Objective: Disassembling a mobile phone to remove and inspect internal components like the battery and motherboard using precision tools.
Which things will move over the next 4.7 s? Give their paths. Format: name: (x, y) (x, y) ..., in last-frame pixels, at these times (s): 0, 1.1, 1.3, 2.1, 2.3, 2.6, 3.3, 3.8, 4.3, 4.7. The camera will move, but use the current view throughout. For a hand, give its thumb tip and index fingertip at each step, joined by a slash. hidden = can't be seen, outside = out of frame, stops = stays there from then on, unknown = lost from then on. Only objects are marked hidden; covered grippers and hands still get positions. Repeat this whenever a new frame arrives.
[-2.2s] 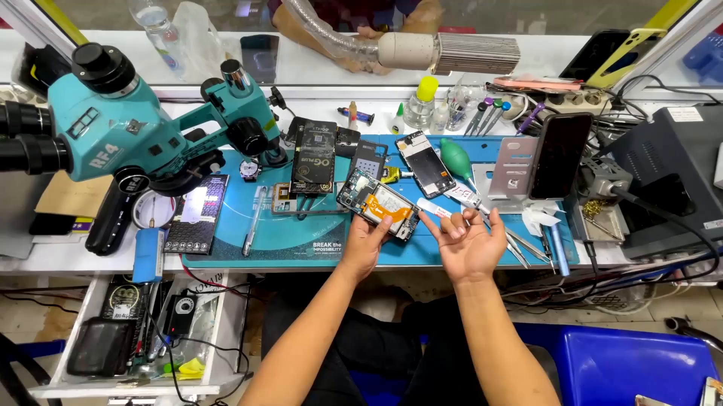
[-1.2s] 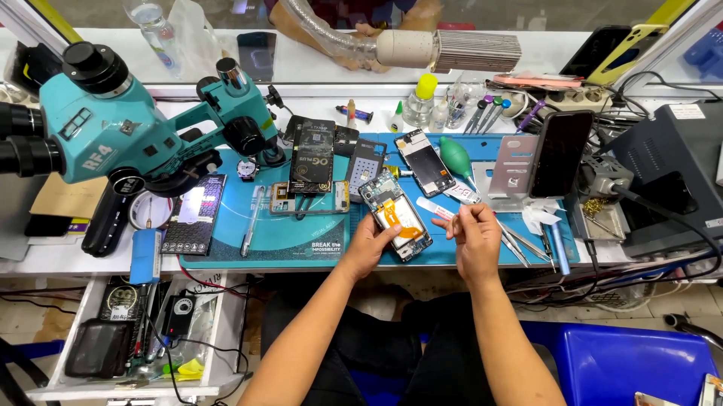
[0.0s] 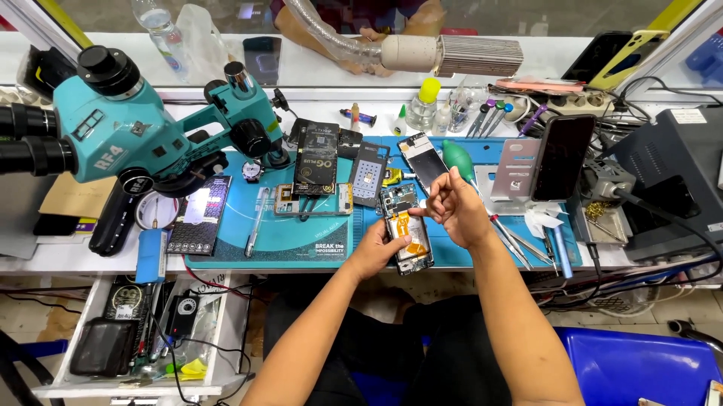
opened phone chassis with white battery: (407, 230) (406, 235) (406, 234) (408, 233) (408, 233) (406, 234) (403, 226) (406, 228) (401, 220) (396, 214)
phone motherboard: (399, 200) (401, 205) (402, 204) (404, 203) (404, 204) (404, 204) (421, 195) (397, 213) (391, 209) (389, 209)
left hand: (411, 239)/(406, 226) (399, 220)/(411, 229) (415, 240)/(408, 229) (417, 245)/(410, 229) (416, 243)/(409, 227) (416, 242)/(407, 225) (410, 228)/(360, 184) (406, 215)/(416, 219) (395, 214)/(405, 215) (393, 214)/(403, 212)
right hand: (456, 168)/(432, 194) (457, 167)/(442, 185) (426, 200)/(429, 186) (425, 194)/(438, 185) (421, 200)/(435, 185) (422, 201)/(436, 183) (441, 195)/(458, 186) (413, 212)/(425, 192) (436, 229)/(442, 211) (434, 233)/(443, 212)

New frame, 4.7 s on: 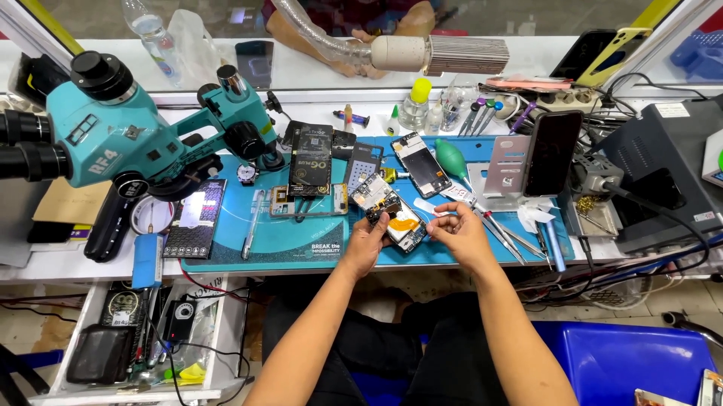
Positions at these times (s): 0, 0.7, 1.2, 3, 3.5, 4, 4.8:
opened phone chassis with white battery: (390, 213) (394, 218) (350, 223) (394, 209) (396, 210) (397, 210) (392, 212)
phone motherboard: (383, 209) (389, 214) (412, 165) (371, 171) stops
orange flex cable: (399, 223) (405, 230) (352, 229) (396, 214) stops
left hand: (387, 213)/(397, 211) (392, 219)/(399, 220) (340, 221)/(307, 190) (401, 215)/(389, 193) (400, 219)/(393, 195) (407, 218)/(396, 199) (405, 219)/(396, 204)
right hand: (428, 231)/(437, 210) (408, 216)/(408, 195) (426, 167)/(438, 153) unknown

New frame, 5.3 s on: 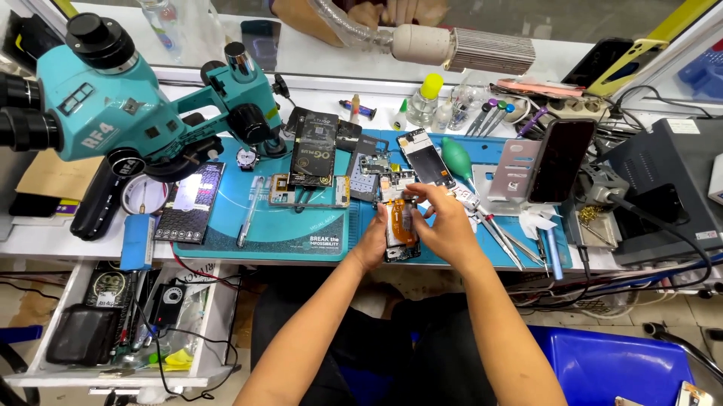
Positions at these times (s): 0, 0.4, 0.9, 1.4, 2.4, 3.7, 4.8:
opened phone chassis with white battery: (399, 217) (400, 219) (389, 213) stops
orange flex cable: (399, 223) (400, 225) (390, 218) (387, 214) (388, 213) (393, 216) (462, 183)
left hand: (384, 200)/(411, 197) (375, 203)/(408, 196) (365, 201)/(406, 202) (373, 204)/(386, 190) (372, 204)/(388, 192) (371, 201)/(390, 188) (372, 203)/(402, 195)
right hand: (416, 212)/(408, 188) (410, 211)/(404, 186) (423, 219)/(420, 202) (413, 230)/(408, 228) (410, 232)/(406, 231) (411, 231)/(413, 212) (457, 208)/(457, 200)

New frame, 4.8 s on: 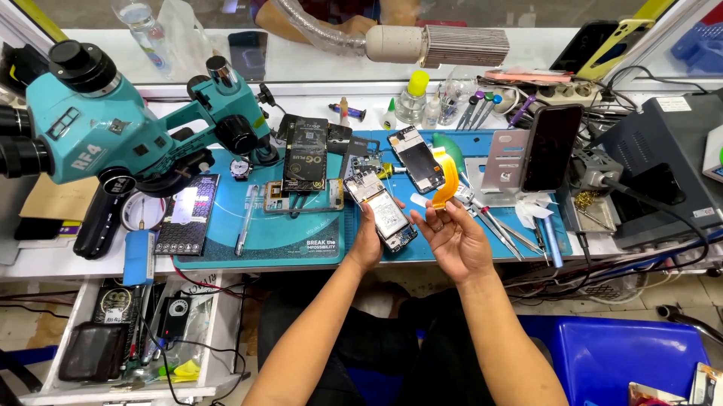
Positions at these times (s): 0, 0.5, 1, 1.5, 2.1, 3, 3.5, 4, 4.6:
opened phone chassis with white battery: (381, 211) (380, 212) (384, 212) (393, 217) (395, 217) (393, 215) (380, 208) (383, 207) (386, 206)
orange flex cable: (447, 179) (438, 186) (427, 198) (415, 210) stops
left hand: (365, 205)/(395, 195) (363, 204)/(396, 197) (357, 202)/(405, 203) (363, 198)/(411, 203) (371, 202)/(403, 201) (372, 200)/(400, 201) (386, 203)/(384, 185) (398, 203)/(384, 183) (408, 208)/(406, 194)
right hand: (449, 205)/(448, 196) (446, 218)/(442, 208) (436, 206)/(436, 199) (439, 207)/(438, 211) (459, 212)/(458, 208) (422, 239)/(422, 231) (419, 236)/(415, 226) (425, 230)/(428, 210) (427, 225)/(427, 207)

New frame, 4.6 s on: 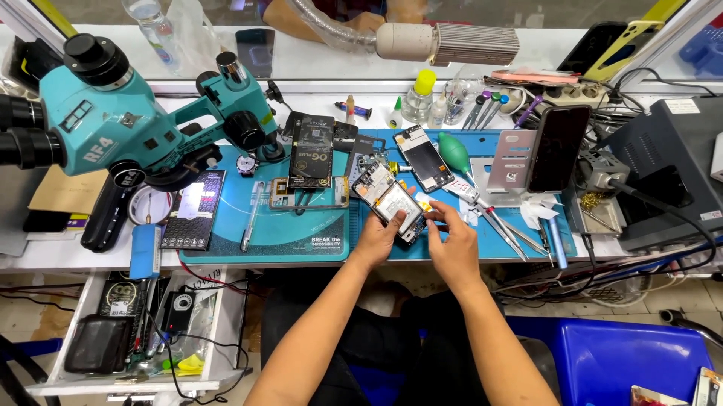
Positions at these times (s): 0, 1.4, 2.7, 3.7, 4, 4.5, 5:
opened phone chassis with white battery: (390, 203) (383, 192) stops
clear plastic strip with red label: (427, 200) (473, 196) (472, 216) (454, 221) stops
red-capped precision screwdriver: (502, 226) (502, 226) (502, 226) (503, 209) (457, 219) (439, 219) (438, 219)
left hand: (411, 205)/(410, 191) (406, 211)/(389, 194) (410, 215)/(393, 194) stops
right hand: (430, 223)/(430, 204) (464, 216)/(467, 209) (438, 220)/(442, 216) (504, 213)/(506, 209) (455, 221)/(481, 194) (439, 221)/(443, 200) (429, 218)/(436, 215)

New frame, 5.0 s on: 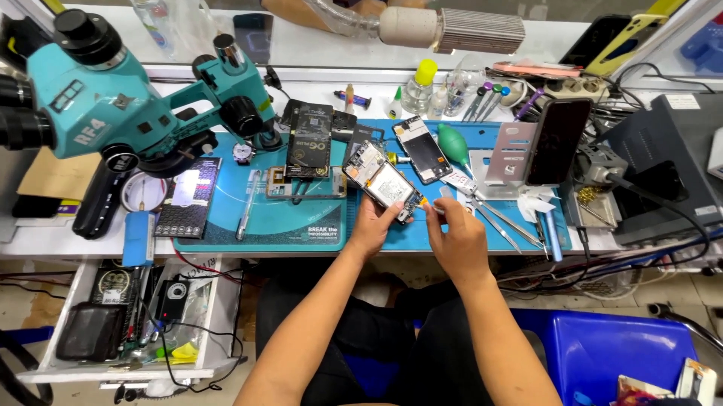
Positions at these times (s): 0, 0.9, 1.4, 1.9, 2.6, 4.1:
opened phone chassis with white battery: (383, 182) (381, 180) (381, 180) (370, 181) (372, 178) (368, 175)
red-capped precision screwdriver: (437, 210) (436, 204) (439, 202) (459, 202) (403, 194) (393, 197)
left hand: (410, 204)/(396, 185) (408, 204)/(395, 183) (408, 202)/(393, 184) (392, 197)/(376, 180) stops
right hand: (428, 209)/(435, 206) (432, 205)/(443, 201) (436, 199)/(446, 198) (465, 194)/(467, 180) (407, 199)/(404, 165) (409, 198)/(392, 172)

